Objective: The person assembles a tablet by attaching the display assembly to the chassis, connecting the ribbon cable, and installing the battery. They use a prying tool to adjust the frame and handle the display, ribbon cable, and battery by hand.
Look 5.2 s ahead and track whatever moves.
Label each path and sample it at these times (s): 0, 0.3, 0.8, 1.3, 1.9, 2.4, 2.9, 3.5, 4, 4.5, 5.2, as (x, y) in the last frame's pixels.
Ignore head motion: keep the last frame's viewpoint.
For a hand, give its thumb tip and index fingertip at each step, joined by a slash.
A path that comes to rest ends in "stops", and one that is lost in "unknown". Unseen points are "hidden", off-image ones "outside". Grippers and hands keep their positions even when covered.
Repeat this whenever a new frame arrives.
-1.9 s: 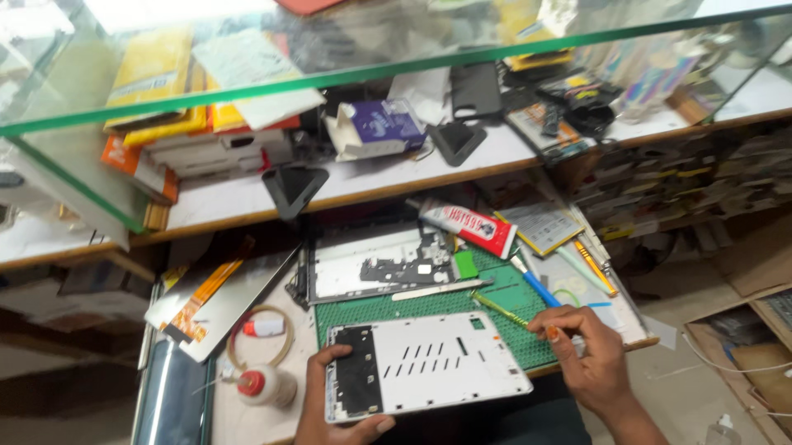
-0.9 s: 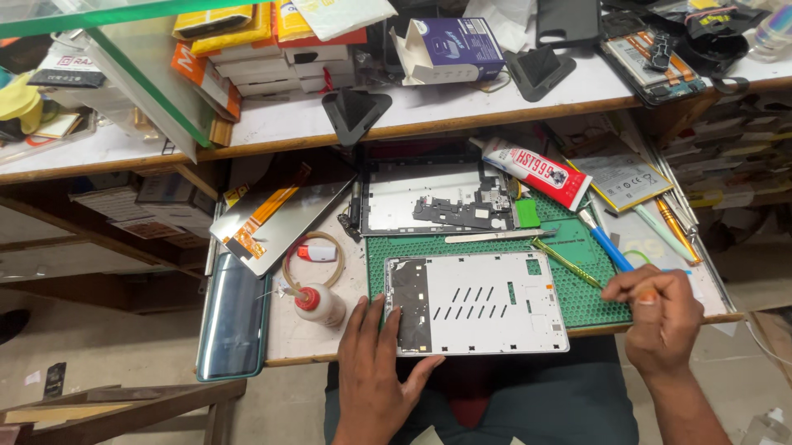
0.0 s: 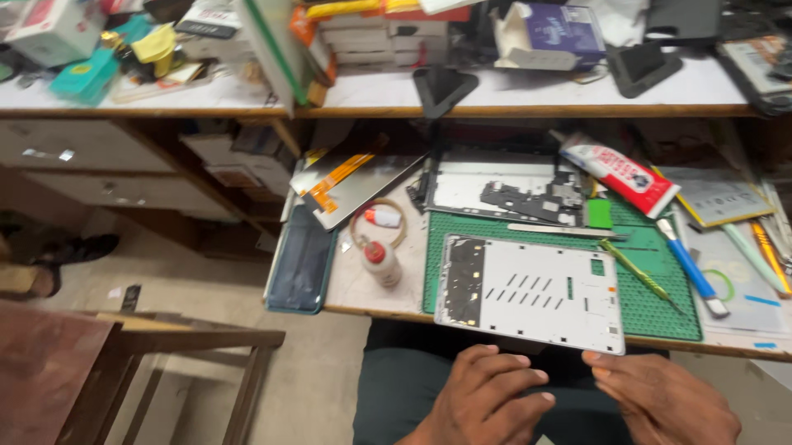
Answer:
display panel with orange ribbon cable: (356, 176) (356, 176) (356, 176) (372, 173) (350, 177) (234, 217) (294, 255) (248, 288) (175, 296) (207, 295) (211, 301)
white squeeze bottle with red cap: (381, 263) (381, 263) (381, 263) (381, 263) (381, 263) (381, 263) (381, 263) (395, 250) (439, 216) (754, 54) (766, 16)
left hand: (534, 413)/(543, 398) (506, 409)/(513, 407) (340, 197)/(320, 159) (393, 196)/(352, 129) (363, 204)/(331, 120) (273, 267)/(218, 173) (330, 322)/(215, 217) (301, 352)/(157, 274) (130, 285)/(177, 258) (158, 295)/(209, 272) (173, 300)/(222, 275)
right hand: (601, 376)/(603, 367) (535, 406)/(552, 409) (479, 401)/(498, 401) (483, 381)/(501, 385) (483, 374)/(497, 375) (487, 373)/(494, 369) (427, 369)/(446, 295) (435, 257)/(415, 229) (423, 242)/(416, 228) (757, 76)/(738, 54) (731, 65)/(715, 47)

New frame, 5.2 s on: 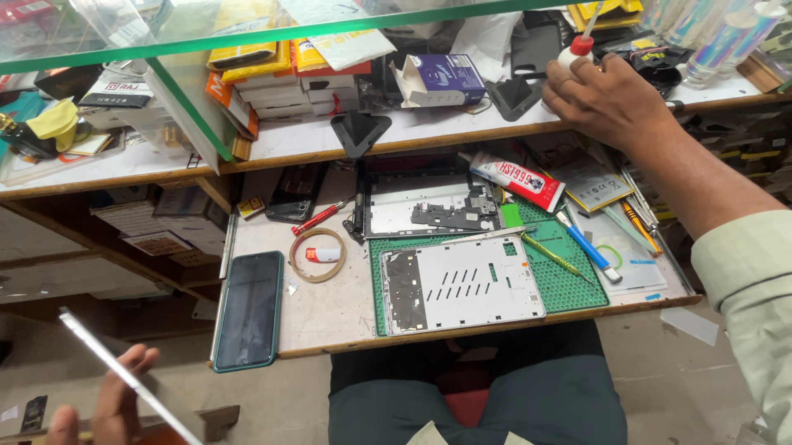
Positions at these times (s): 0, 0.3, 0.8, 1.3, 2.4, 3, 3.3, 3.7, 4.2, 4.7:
white tablet chassis: (462, 284) (462, 284) (462, 284) (462, 284) (455, 282) (421, 255) (428, 257) (438, 272) (410, 264) (391, 321)
display panel with orange ribbon cable: (136, 386) (181, 396) (538, 393) (642, 356) (670, 301) (663, 288) (689, 279) (714, 257) (704, 267) (668, 288)
white squeeze bottle with red cap: (570, 64) (571, 84) stops
left hand: (85, 397)/(144, 357) (145, 384)/(156, 347) outside/(436, 325) (496, 408)/(454, 315) (399, 344)/(387, 246) (414, 293)/(356, 175) (438, 306)/(358, 190) (470, 325)/(404, 230) (439, 316)/(411, 244) (387, 428)/(346, 243)
right hand: (567, 97)/(553, 85) (572, 145)/(557, 129) outside/(469, 338) outside/(559, 288) (664, 371)/(665, 224) (665, 361)/(655, 213) (695, 361)/(664, 213) (708, 360)/(671, 198) (711, 386)/(663, 206) (644, 406)/(616, 238)

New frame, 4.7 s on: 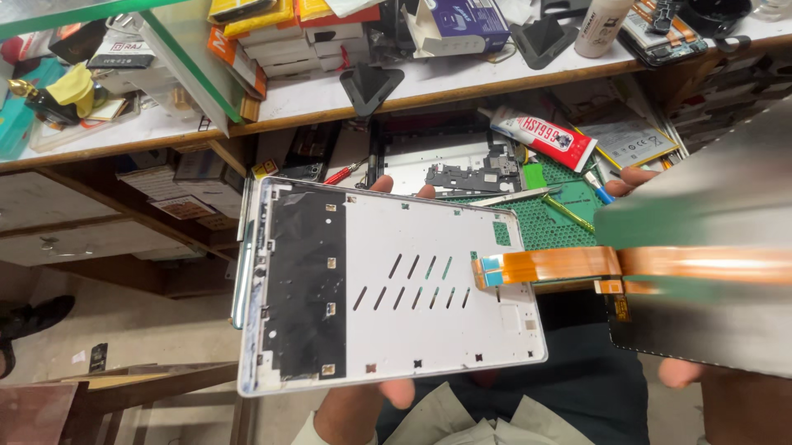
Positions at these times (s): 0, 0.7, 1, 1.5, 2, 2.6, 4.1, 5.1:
white tablet chassis: (394, 284) (413, 273) (428, 277) (435, 273) (439, 277) (445, 266) (473, 279) (526, 317)
display panel with orange ribbon cable: (712, 253) (686, 222) (593, 225) (526, 219) (509, 226) (459, 257) (483, 278) (527, 317)
left hand: (386, 391)/(354, 204) (463, 409)/(429, 234) (488, 430)/(468, 268) (522, 430)/(519, 292) (530, 428)/(538, 315) (539, 379)/(434, 210) (513, 392)/(470, 252) (401, 326)/(399, 290)
right hand: (669, 379)/(653, 198) (649, 370)/(639, 175) (576, 365)/(571, 176) (561, 364)/(549, 165) (557, 369)/(547, 166) (529, 364)/(490, 205) (525, 374)/(498, 249) (599, 360)/(646, 262)

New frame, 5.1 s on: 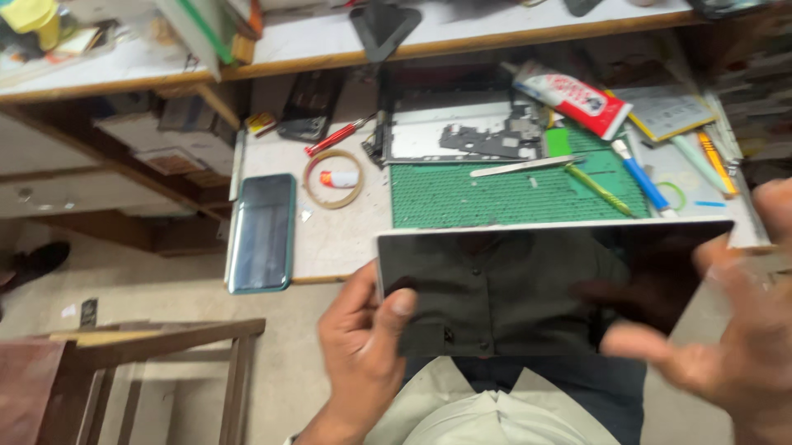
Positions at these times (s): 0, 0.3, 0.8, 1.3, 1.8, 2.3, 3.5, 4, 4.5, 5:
white tablet chassis: (544, 293) (515, 297) (494, 305) (496, 289) (520, 321) (540, 353) (568, 372) (571, 379) (571, 384) (583, 395)
display panel with orange ribbon cable: (544, 293) (514, 299) (493, 314) hidden hidden hidden hidden hidden hidden hidden
left hand: (408, 297)/(406, 258) (381, 309)/(381, 280) (371, 290)/(362, 274) (382, 241)/(416, 217) (479, 305)/(478, 269) (519, 353)/(504, 298) (537, 368)/(531, 310) (538, 383)/(531, 312) (538, 382)/(536, 313) (547, 399)/(544, 322)
right hand: (616, 340)/(685, 240) (663, 283)/(672, 266) (645, 319)/(657, 304) (554, 389)/(541, 397) (629, 402)/(625, 421) (593, 313)/(570, 327) (591, 347)/(578, 334) (605, 359)/(570, 347) (607, 364)/(573, 365) (630, 358)/(597, 376)

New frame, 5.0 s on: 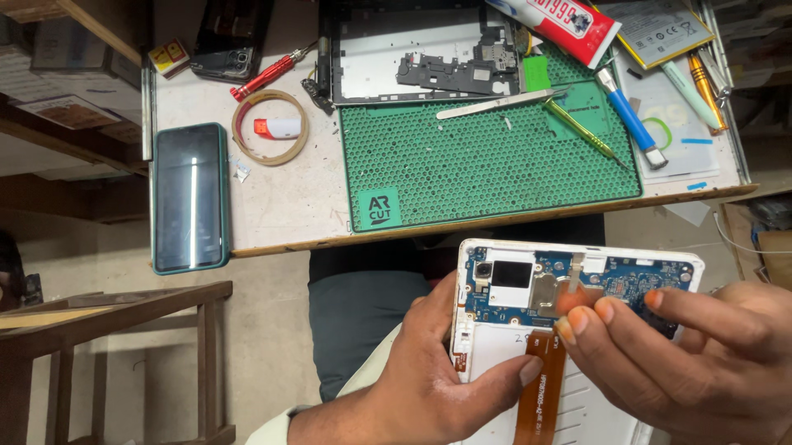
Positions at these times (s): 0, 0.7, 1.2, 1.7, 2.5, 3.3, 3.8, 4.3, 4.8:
white tablet chassis: (563, 356) (580, 364) (579, 368) (574, 368) (532, 310) (534, 306) (531, 305) stops
left hand: (527, 369)/(522, 282) (546, 369)/(540, 296) (544, 374)/(536, 296) (547, 375)/(537, 281) (507, 311)/(501, 281) (507, 316)/(507, 303) (520, 317)/(502, 306) (512, 315)/(500, 304) (521, 315)/(501, 304)
right hand: (610, 311)/(576, 333) (604, 343)/(575, 369) (600, 350)/(560, 370) (585, 354)/(558, 355) (555, 303)/(577, 236) (539, 310)/(570, 256) (537, 310)/(568, 256) (536, 308)/(562, 256) (533, 309)/(561, 262)

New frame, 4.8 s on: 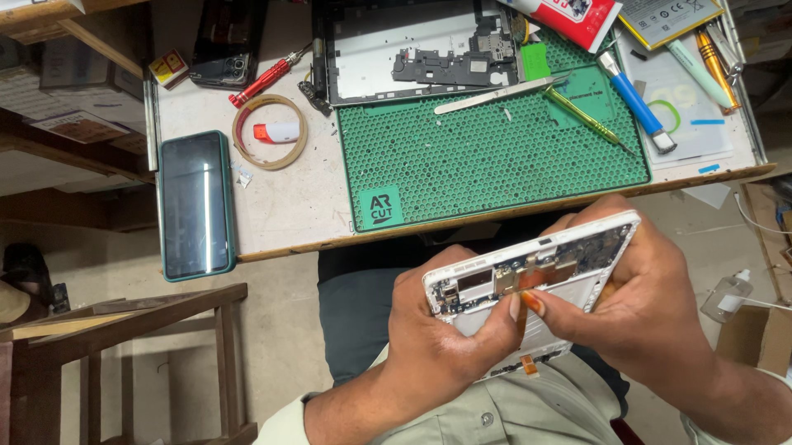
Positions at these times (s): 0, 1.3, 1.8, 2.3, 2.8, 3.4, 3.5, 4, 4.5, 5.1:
white tablet chassis: (528, 297) (424, 223) (485, 272) (483, 321) (490, 330) (499, 333) stops
left hand: (521, 304)/(501, 294) (354, 235)/(344, 189) (385, 346)/(418, 259) (476, 293)/(456, 222) (488, 297)/(468, 241) (496, 302)/(475, 253) (496, 302)/(475, 256) (491, 297)/(471, 278) (485, 295)/(462, 283) (479, 316)/(473, 274)
right hand: (534, 298)/(561, 250) (528, 277)/(525, 191) (586, 208)/(578, 152) (503, 248)/(491, 224) (516, 292)/(503, 240) (515, 292)/(514, 261) (516, 293)/(516, 262) (519, 299)/(520, 267) (516, 296)/(516, 267) (525, 317)/(515, 278)

